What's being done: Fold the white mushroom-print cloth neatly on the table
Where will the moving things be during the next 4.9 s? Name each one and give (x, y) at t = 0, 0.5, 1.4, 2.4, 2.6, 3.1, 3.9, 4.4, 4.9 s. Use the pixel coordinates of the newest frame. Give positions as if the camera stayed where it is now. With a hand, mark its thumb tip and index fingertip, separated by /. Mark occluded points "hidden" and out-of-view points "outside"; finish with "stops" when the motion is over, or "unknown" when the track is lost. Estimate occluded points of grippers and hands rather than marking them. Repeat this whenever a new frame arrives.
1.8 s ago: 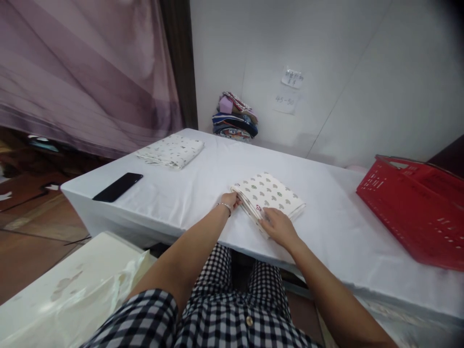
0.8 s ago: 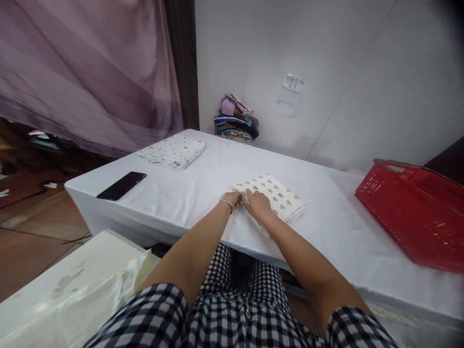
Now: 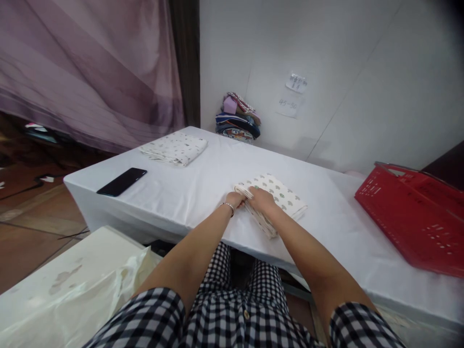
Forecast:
left hand: (247, 199)/(245, 200) (246, 199)/(245, 200) (244, 197)/(243, 202) (240, 191)/(239, 194) (238, 191)/(238, 193) (242, 200)/(245, 198) (250, 206)/(250, 208) (253, 211)/(254, 212) (255, 212)/(258, 214)

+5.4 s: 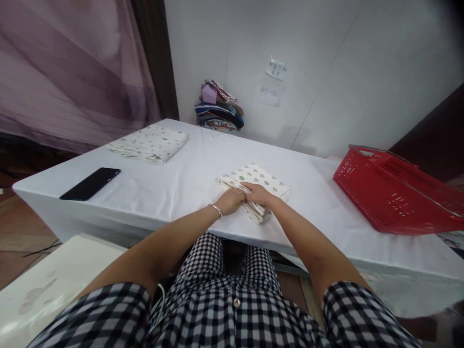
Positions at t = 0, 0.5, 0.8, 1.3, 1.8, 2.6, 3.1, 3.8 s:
left hand: (241, 203)/(245, 205) (245, 209)/(249, 209) (244, 210)/(249, 209) (237, 199)/(241, 195) (234, 194)/(239, 189) (228, 185)/(228, 185) (250, 195)/(251, 186) (252, 188)/(250, 181)
right hand: (246, 199)/(240, 183) (253, 209)/(244, 191) (260, 210)/(253, 197) (260, 213)/(252, 202) (254, 218)/(251, 205) (267, 219)/(257, 210) (251, 206)/(252, 193) (278, 185)/(280, 187)

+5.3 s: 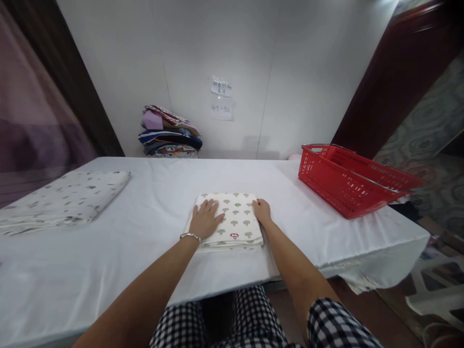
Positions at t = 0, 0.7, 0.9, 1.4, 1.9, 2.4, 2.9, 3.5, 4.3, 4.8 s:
white mushroom-print cloth: (228, 217) (228, 218) (227, 218) (228, 218) (228, 218) (224, 225) (224, 224) (225, 222) (208, 221) (210, 221)
right hand: (255, 200)/(254, 206) (256, 196)/(256, 204) (255, 197)/(255, 204) (214, 207)/(220, 194) (237, 205)/(247, 195) (226, 204)/(234, 193) (232, 201)/(239, 193) (241, 225)/(245, 212) (240, 220)/(241, 211) (238, 205)/(241, 209)

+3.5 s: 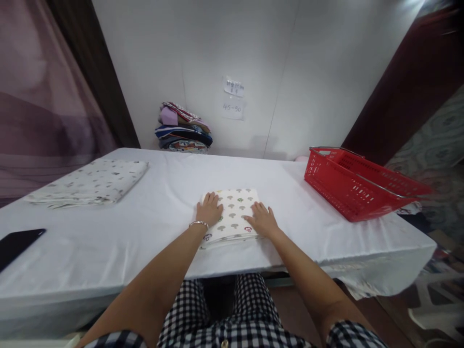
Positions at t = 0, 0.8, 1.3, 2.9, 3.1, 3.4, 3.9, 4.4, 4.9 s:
white mushroom-print cloth: (231, 214) (216, 211) (217, 211) (218, 212) (218, 212) (218, 213) (219, 214) stops
left hand: (220, 204)/(220, 196) (195, 211)/(186, 208) (191, 214)/(185, 209) unknown
right hand: (246, 217)/(251, 206) (245, 212)/(246, 205) (244, 199)/(246, 203) (243, 193)/(244, 197) (245, 194)/(245, 198) (243, 189)/(244, 195) stops

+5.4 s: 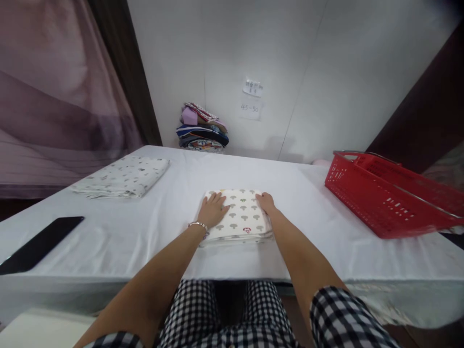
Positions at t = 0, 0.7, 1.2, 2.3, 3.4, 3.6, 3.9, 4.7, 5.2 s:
left hand: (228, 206)/(226, 199) (232, 217)/(229, 207) (232, 218)/(230, 208) (218, 242)/(221, 231) (227, 238)/(231, 233) (228, 241)/(231, 232) (226, 238)/(229, 231) (200, 244)/(203, 236) (200, 246)/(201, 238)
right hand: (257, 195)/(257, 200) (259, 206)/(261, 212) (262, 211)/(263, 217) (262, 237)/(256, 232) (262, 236)/(256, 233) (261, 239)/(256, 234) (263, 235)/(256, 232) (256, 239)/(246, 231) (231, 241)/(224, 236)

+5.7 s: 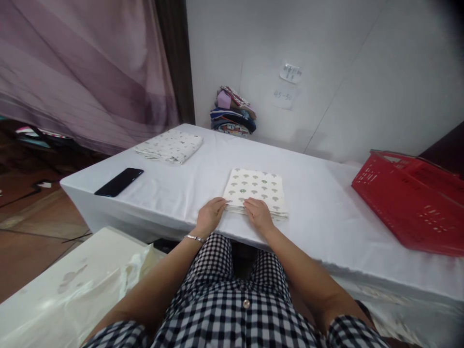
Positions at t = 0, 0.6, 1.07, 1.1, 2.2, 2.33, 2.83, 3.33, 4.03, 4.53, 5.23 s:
white mushroom-print cloth: (254, 191) (254, 191) (255, 190) (256, 191) (256, 201) (257, 199) (259, 201) (260, 203) (251, 185) stops
left hand: (226, 205)/(229, 202) (230, 207)/(227, 198) (221, 193)/(225, 186) (221, 192)/(224, 185) (247, 200)/(248, 192) (255, 214)/(255, 202) (236, 211)/(232, 200) (246, 200)/(241, 197) (229, 193)/(227, 186) (227, 195)/(227, 196) (229, 192)/(229, 200)
right hand: (246, 207)/(241, 204) (258, 214)/(253, 204) (254, 227)/(252, 212) (252, 228)/(250, 213) (284, 206)/(287, 199) (280, 204)/(281, 193) (266, 205)/(263, 199) (277, 200)/(279, 194) (266, 191)/(267, 181) (235, 196)/(232, 196) (233, 199)/(227, 198)

